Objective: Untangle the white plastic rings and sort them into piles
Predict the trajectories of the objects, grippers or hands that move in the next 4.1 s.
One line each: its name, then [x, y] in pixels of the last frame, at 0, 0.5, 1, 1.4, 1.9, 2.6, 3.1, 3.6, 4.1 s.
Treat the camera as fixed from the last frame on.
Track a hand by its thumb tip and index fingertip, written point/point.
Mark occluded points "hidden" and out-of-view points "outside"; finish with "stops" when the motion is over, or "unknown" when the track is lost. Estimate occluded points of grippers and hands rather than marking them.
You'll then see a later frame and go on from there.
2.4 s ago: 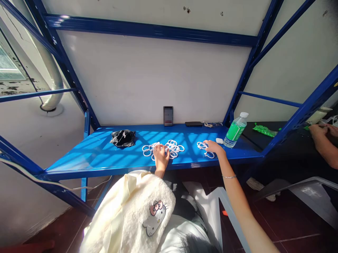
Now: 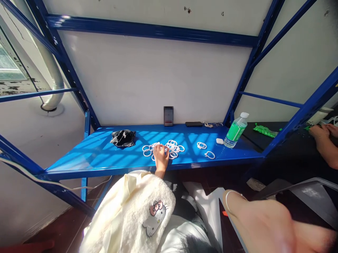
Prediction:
white plastic ring: [210, 155] [210, 155] [210, 155] [209, 155] [178, 149] [177, 151] [176, 150] hidden hidden
left hand: [167, 147]/[167, 148] [172, 149]/[171, 145] [178, 155]/[181, 150] [177, 154]/[177, 149] [175, 152]/[175, 150] [173, 151]/[174, 152] [172, 151]/[174, 153] [171, 149]/[171, 151] [166, 147]/[166, 148]

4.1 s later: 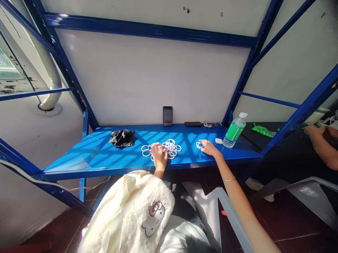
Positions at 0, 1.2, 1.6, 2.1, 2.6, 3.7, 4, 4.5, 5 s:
white plastic ring: [201, 145] [180, 145] [178, 148] hidden hidden hidden hidden hidden hidden
white plastic ring: [199, 144] [199, 144] [199, 144] [199, 144] [199, 144] [185, 145] [178, 148] [177, 150] hidden
left hand: [166, 147]/[166, 148] [173, 150]/[172, 147] [173, 150]/[174, 150] [172, 151]/[173, 152] [172, 151]/[173, 152] [170, 148]/[168, 147] [173, 150]/[173, 146] [173, 150]/[173, 151] [173, 151]/[173, 152]
right hand: [201, 149]/[198, 142] [179, 147]/[177, 139] [175, 152]/[175, 145] [175, 153]/[176, 148] [175, 153]/[175, 148] [183, 148]/[182, 142] [176, 152]/[175, 145] [175, 154]/[173, 147] [174, 154]/[173, 148]

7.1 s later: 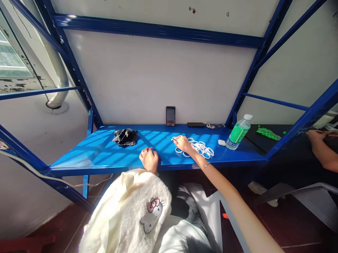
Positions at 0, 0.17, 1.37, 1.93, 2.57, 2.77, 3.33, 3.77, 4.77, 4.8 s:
white plastic ring: [174, 139] [174, 139] [170, 152] [162, 147] [153, 150] stops
white plastic ring: hidden hidden [179, 148] [177, 145] [168, 148] [168, 149] [171, 152] [173, 153] [155, 145] [156, 147]
left hand: [153, 151]/[152, 148] [153, 151]/[152, 147] [170, 151]/[168, 159] [162, 148]/[163, 150] [163, 148]/[164, 145] [166, 148]/[166, 147] [173, 152]/[169, 155] [176, 154]/[169, 160] [157, 149]/[159, 147] [157, 149]/[158, 147]
right hand: [174, 141]/[172, 141] [173, 139]/[172, 142] [167, 145]/[172, 153] [173, 148]/[172, 147] [171, 149]/[171, 150] [171, 151]/[170, 153] [171, 149]/[174, 154] [172, 150]/[179, 155] [175, 144]/[171, 143] [175, 144]/[171, 144]

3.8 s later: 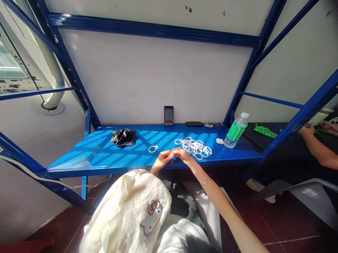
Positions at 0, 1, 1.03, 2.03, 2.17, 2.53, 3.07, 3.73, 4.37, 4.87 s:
white plastic ring: [172, 153] [154, 145] [154, 147] [153, 148] [153, 148] [153, 148] [153, 148] hidden hidden hidden
white plastic ring: [178, 141] [177, 141] [177, 141] [169, 152] [169, 150] [171, 152] [170, 153] [156, 148] stops
white plastic ring: hidden hidden hidden hidden hidden hidden hidden [185, 151] [174, 149] [170, 151]
left hand: [174, 154]/[168, 159] [156, 148]/[157, 147] [156, 149]/[157, 147] [170, 149]/[169, 150] [170, 149]/[169, 151] [171, 149]/[168, 158] [168, 149]/[164, 159] [157, 149]/[159, 147] [166, 149]/[167, 149] [168, 150]/[168, 152]
right hand: [170, 150]/[178, 155] [174, 143]/[170, 143] [174, 143]/[170, 143] [170, 149]/[170, 154] [170, 148]/[170, 152] [169, 150]/[175, 156] [171, 149]/[178, 155] [184, 154]/[186, 155] [175, 150]/[176, 152] [171, 154]/[169, 151]

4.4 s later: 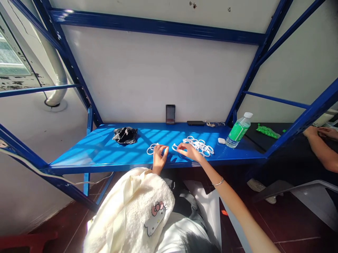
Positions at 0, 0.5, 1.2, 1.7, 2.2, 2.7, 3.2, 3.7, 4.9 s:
white plastic ring: [176, 148] [171, 150] [176, 153] [168, 150] [158, 148] hidden hidden hidden hidden
white plastic ring: hidden hidden hidden hidden [187, 143] [192, 139] [169, 149] [174, 152] [157, 144]
left hand: [167, 148]/[169, 148] [169, 149]/[169, 151] [175, 149]/[173, 159] [166, 147]/[167, 154] [157, 149]/[158, 150] [159, 148]/[158, 147] [168, 150]/[169, 149] [175, 151]/[173, 154] [159, 146]/[161, 147]
right hand: [176, 149]/[177, 151] [172, 153]/[171, 149] unknown

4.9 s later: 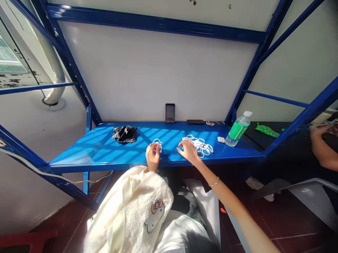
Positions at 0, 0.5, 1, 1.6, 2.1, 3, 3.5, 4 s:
fluffy white Hello Kitty bag: [132, 211] [132, 211] [132, 211] hidden hidden [131, 219] stops
white plastic ring: hidden hidden [186, 148] [187, 149] [184, 149] [175, 148] [179, 148] [158, 143]
left hand: [159, 145]/[161, 146] [155, 148]/[156, 144] [155, 147]/[158, 146] [189, 154]/[189, 153] [185, 148]/[183, 151] [173, 145]/[173, 152] [176, 146]/[173, 155] [160, 143]/[162, 147]
right hand: [177, 148]/[178, 148] [184, 149]/[180, 148] [125, 225]/[110, 210] unknown

